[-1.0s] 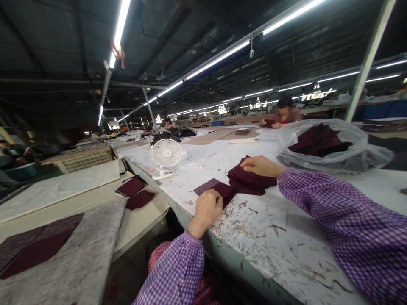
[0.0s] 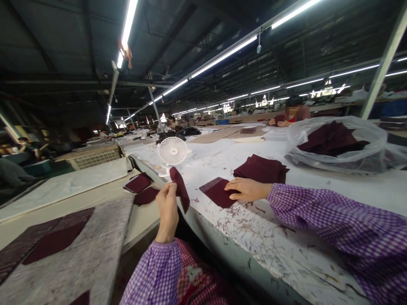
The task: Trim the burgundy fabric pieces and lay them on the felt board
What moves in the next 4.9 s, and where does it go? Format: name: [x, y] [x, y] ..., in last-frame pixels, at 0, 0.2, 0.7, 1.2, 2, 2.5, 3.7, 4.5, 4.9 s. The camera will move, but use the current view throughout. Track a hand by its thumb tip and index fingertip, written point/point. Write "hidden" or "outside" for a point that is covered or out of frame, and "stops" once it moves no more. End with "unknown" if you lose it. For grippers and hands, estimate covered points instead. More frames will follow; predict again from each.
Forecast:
burgundy fabric piece: [219, 193] [221, 196] [233, 217] [240, 232] [247, 227] [248, 228] stops
right hand: [230, 196]/[225, 191] [229, 184]/[230, 193] [229, 199]/[226, 196] [239, 210]/[221, 186] [248, 194]/[243, 197] [246, 199]/[245, 200] [247, 204]/[239, 209] [240, 208]/[219, 213] [237, 211]/[231, 207]

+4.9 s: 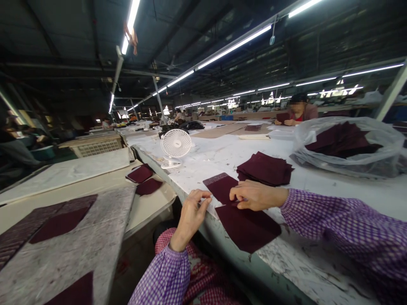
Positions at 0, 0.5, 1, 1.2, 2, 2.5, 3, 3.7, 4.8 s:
burgundy fabric piece: [248, 225] [258, 169] [265, 167] [265, 167] hidden hidden hidden hidden hidden
burgundy fabric piece: [221, 186] [221, 186] [226, 184] [225, 184] [231, 194] [236, 202] [243, 223] [249, 221] [249, 223]
left hand: [210, 198]/[212, 196] [236, 202]/[232, 200] [224, 195]/[226, 199] [219, 188]/[222, 193] [224, 194]/[221, 189] [225, 191]/[220, 185] [217, 194]/[214, 187] [233, 198]/[238, 199] [234, 199]/[239, 203]
right hand: [239, 206]/[233, 202] [268, 162]/[267, 154] [236, 186]/[232, 187] [229, 191]/[230, 194] unknown

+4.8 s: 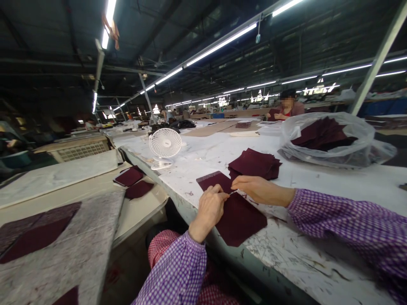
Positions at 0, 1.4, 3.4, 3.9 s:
burgundy fabric piece: [240, 219] [236, 216] hidden [254, 164]
burgundy fabric piece: [214, 181] [214, 181] hidden [220, 204]
left hand: [225, 196]/[231, 199] [207, 196]/[211, 192] [219, 188]/[216, 183] [219, 197]/[217, 184]
right hand: [242, 189]/[233, 192] [229, 194]/[232, 192] unknown

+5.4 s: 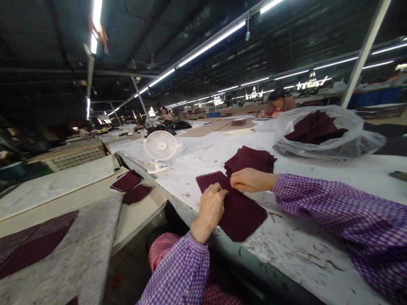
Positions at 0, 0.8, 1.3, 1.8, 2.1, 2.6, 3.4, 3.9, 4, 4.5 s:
burgundy fabric piece: [240, 215] [241, 216] [238, 218] [237, 218] [238, 216] [241, 167] [249, 161] stops
burgundy fabric piece: [212, 180] [212, 180] [212, 180] [212, 180] [212, 180] [217, 185] [229, 213] [232, 217] [233, 216] [234, 214]
left hand: [223, 194]/[228, 196] [223, 197]/[228, 199] [208, 206]/[213, 209] [198, 202]/[204, 203] [205, 196]/[208, 192] [210, 195]/[212, 199] [219, 194]/[216, 194] [214, 181]/[218, 191] [221, 190]/[221, 191] [222, 194]/[226, 194]
right hand: [236, 186]/[235, 189] [236, 192]/[228, 197] [241, 195]/[221, 200] [231, 196]/[210, 200] [229, 199]/[227, 196] [245, 159]/[242, 157] [230, 194]/[223, 189] [229, 192]/[227, 192] [229, 193]/[227, 193] [235, 185]/[233, 188]

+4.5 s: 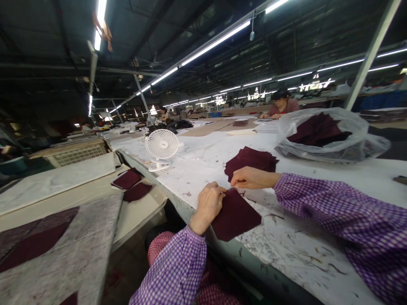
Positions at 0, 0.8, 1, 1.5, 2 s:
left hand: [223, 194]/[228, 194] [223, 194]/[230, 195] [224, 194]/[230, 197] [223, 195]/[229, 197] [209, 201]/[212, 205]
right hand: [236, 186]/[234, 188] [234, 189]/[236, 192] [235, 190]/[236, 193] [234, 192]/[227, 196] [238, 195]/[222, 199]

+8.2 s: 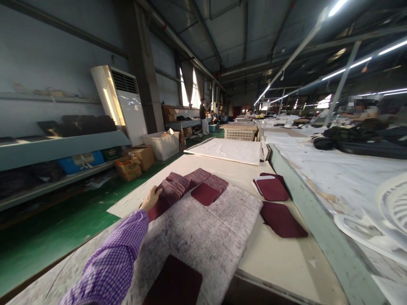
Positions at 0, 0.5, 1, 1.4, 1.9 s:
bunch of burgundy fabric pieces with speckled edges: [169, 191] [164, 193] [180, 193] outside hidden
left hand: [162, 189]/[161, 193] [159, 189]/[157, 192] [162, 179]/[160, 181] [266, 260]/[252, 251] unknown

